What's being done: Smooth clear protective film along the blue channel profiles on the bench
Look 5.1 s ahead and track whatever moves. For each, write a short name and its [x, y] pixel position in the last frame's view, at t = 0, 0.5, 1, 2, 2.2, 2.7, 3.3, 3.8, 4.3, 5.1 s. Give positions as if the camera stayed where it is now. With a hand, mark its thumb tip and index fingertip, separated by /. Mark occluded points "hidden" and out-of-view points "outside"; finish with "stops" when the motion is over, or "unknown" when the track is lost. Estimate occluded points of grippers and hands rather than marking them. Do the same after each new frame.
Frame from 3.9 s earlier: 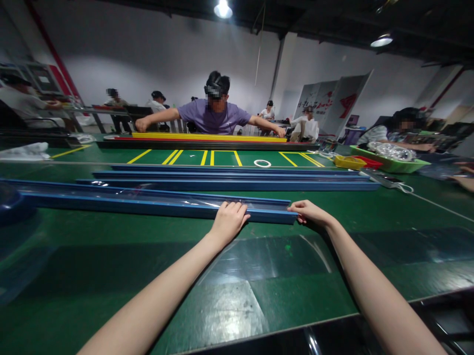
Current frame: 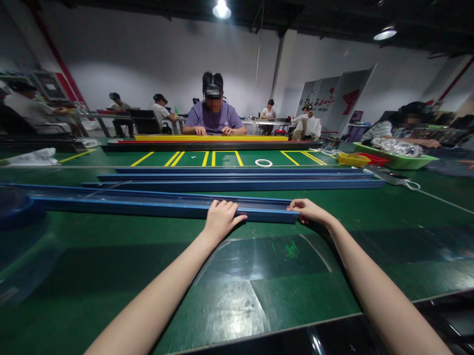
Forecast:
left hand: [247, 217]/[237, 211] [246, 216]/[233, 214] [245, 216]/[234, 211] [245, 216]/[233, 213] [245, 216]/[233, 213] [245, 216]/[233, 212] [245, 216]/[233, 213] [247, 216]/[234, 210] [247, 216]/[235, 209] [235, 205]/[234, 207]
right hand: [286, 210]/[290, 212] [287, 211]/[290, 212] [286, 210]/[290, 212] [287, 211]/[290, 212] [287, 211]/[291, 212] [287, 211]/[290, 211] [287, 210]/[290, 212] [294, 193]/[298, 205] [265, 191]/[267, 198] [249, 199]/[253, 204]

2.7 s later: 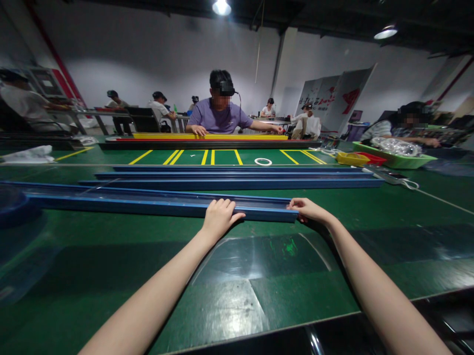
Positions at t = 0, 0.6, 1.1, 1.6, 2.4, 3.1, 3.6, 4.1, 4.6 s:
blue channel profile with clear film: [152, 203] [152, 203] [151, 204] [155, 203] [158, 202] [171, 202] [172, 202] [173, 202] [176, 203]
left hand: [245, 215]/[232, 211] [245, 215]/[232, 212] [246, 215]/[234, 209] [247, 215]/[234, 208] [235, 203]/[233, 206] [236, 205]/[231, 209] [237, 205]/[230, 210] [238, 208]/[231, 207] [238, 209]/[232, 204]
right hand: [287, 210]/[290, 210] [286, 209]/[290, 211] [294, 192]/[297, 204] [264, 190]/[266, 197] [248, 197]/[252, 203] [271, 197]/[270, 198] [271, 197]/[269, 197] [271, 197]/[269, 197] [276, 197]/[275, 198]

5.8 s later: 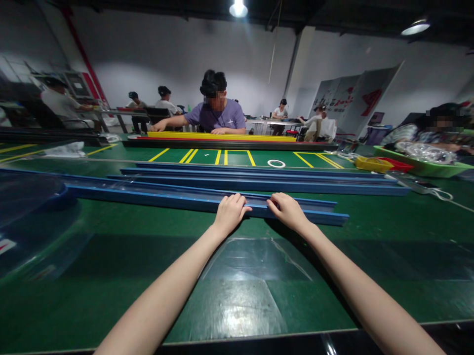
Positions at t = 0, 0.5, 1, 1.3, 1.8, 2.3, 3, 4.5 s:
blue channel profile with clear film: [193, 200] [194, 200] [197, 200] [202, 201] [203, 202] [203, 201] [203, 200] [208, 200]
left hand: [251, 208]/[244, 206] [252, 209]/[245, 206] [252, 210]/[244, 201] [252, 212]/[244, 206] [252, 212]/[244, 206] [252, 211]/[242, 206] [247, 211]/[234, 206] [242, 208]/[230, 207]
right hand: [268, 201]/[272, 208] [266, 199]/[270, 207] [275, 198]/[278, 207] [285, 198]/[290, 208] [285, 199]/[289, 208] unknown

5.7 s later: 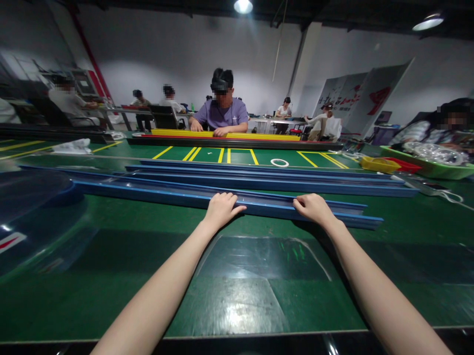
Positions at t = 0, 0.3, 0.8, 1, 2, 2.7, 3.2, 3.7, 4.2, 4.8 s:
blue channel profile with clear film: [211, 198] [212, 198] [213, 199] [214, 198] [227, 201] stops
left hand: [245, 208]/[235, 203] [246, 208]/[236, 203] [244, 202]/[236, 204] [238, 198]/[233, 203] [246, 206]/[236, 205] [246, 205]/[237, 203] [246, 205]/[238, 203] [246, 206]/[232, 202] [246, 206]/[234, 204] [240, 202]/[235, 204]
right hand: [294, 200]/[299, 211] [292, 199]/[296, 207] [263, 192]/[264, 196] [264, 193]/[266, 201] [288, 197]/[290, 205] [288, 196]/[291, 205] [288, 196]/[290, 205] [288, 196]/[289, 203] [272, 193]/[273, 195] [264, 194]/[263, 198]

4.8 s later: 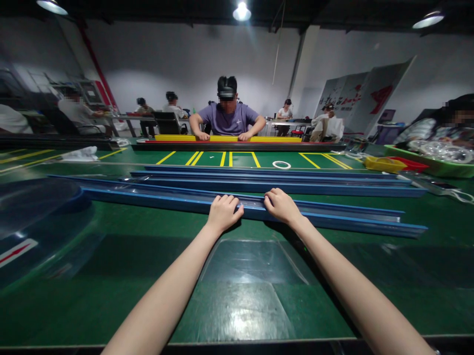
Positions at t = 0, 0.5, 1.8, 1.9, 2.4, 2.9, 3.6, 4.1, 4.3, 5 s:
blue channel profile with clear film: [233, 205] [243, 206] [248, 207] [248, 207] [247, 206] [249, 206] [254, 209] [260, 210] stops
left hand: [242, 205]/[238, 207] [242, 204]/[237, 208] [250, 208]/[242, 207] [250, 207]/[243, 206] [249, 203]/[239, 206] [239, 198]/[233, 203] [244, 206]/[237, 208] [251, 213]/[243, 213] stops
right hand: [266, 197]/[265, 201] [283, 200]/[281, 204] [289, 199]/[287, 202] [289, 199]/[287, 202] [288, 199]/[287, 201] [267, 196]/[266, 197] [270, 201]/[268, 204] [278, 203]/[275, 204] stops

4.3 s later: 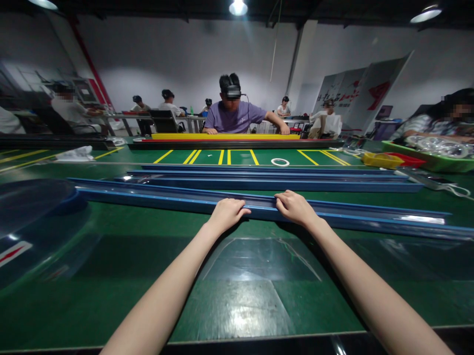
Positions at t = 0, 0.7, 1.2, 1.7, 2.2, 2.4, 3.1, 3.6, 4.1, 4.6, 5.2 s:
blue channel profile with clear film: [259, 208] [259, 207] [259, 207] [257, 207] [252, 206] [251, 207] [249, 206] [249, 206] [251, 206] [257, 199] [258, 196]
left hand: [250, 210]/[242, 212] [250, 211]/[243, 210] [251, 212]/[245, 207] [251, 208]/[244, 208] [243, 211]/[235, 206] [234, 213]/[226, 206] [232, 212]/[223, 210] [232, 212]/[223, 209] [232, 212]/[227, 202] [228, 206]/[226, 197] [224, 201]/[221, 197]
right hand: [277, 200]/[274, 201] [277, 200]/[274, 200] [278, 202]/[273, 196] [280, 203]/[274, 199] [279, 202]/[275, 200] [276, 196]/[273, 198] [259, 193]/[260, 197] [260, 193]/[260, 198] [257, 194]/[260, 202] [272, 189]/[271, 196] [274, 187]/[273, 191]

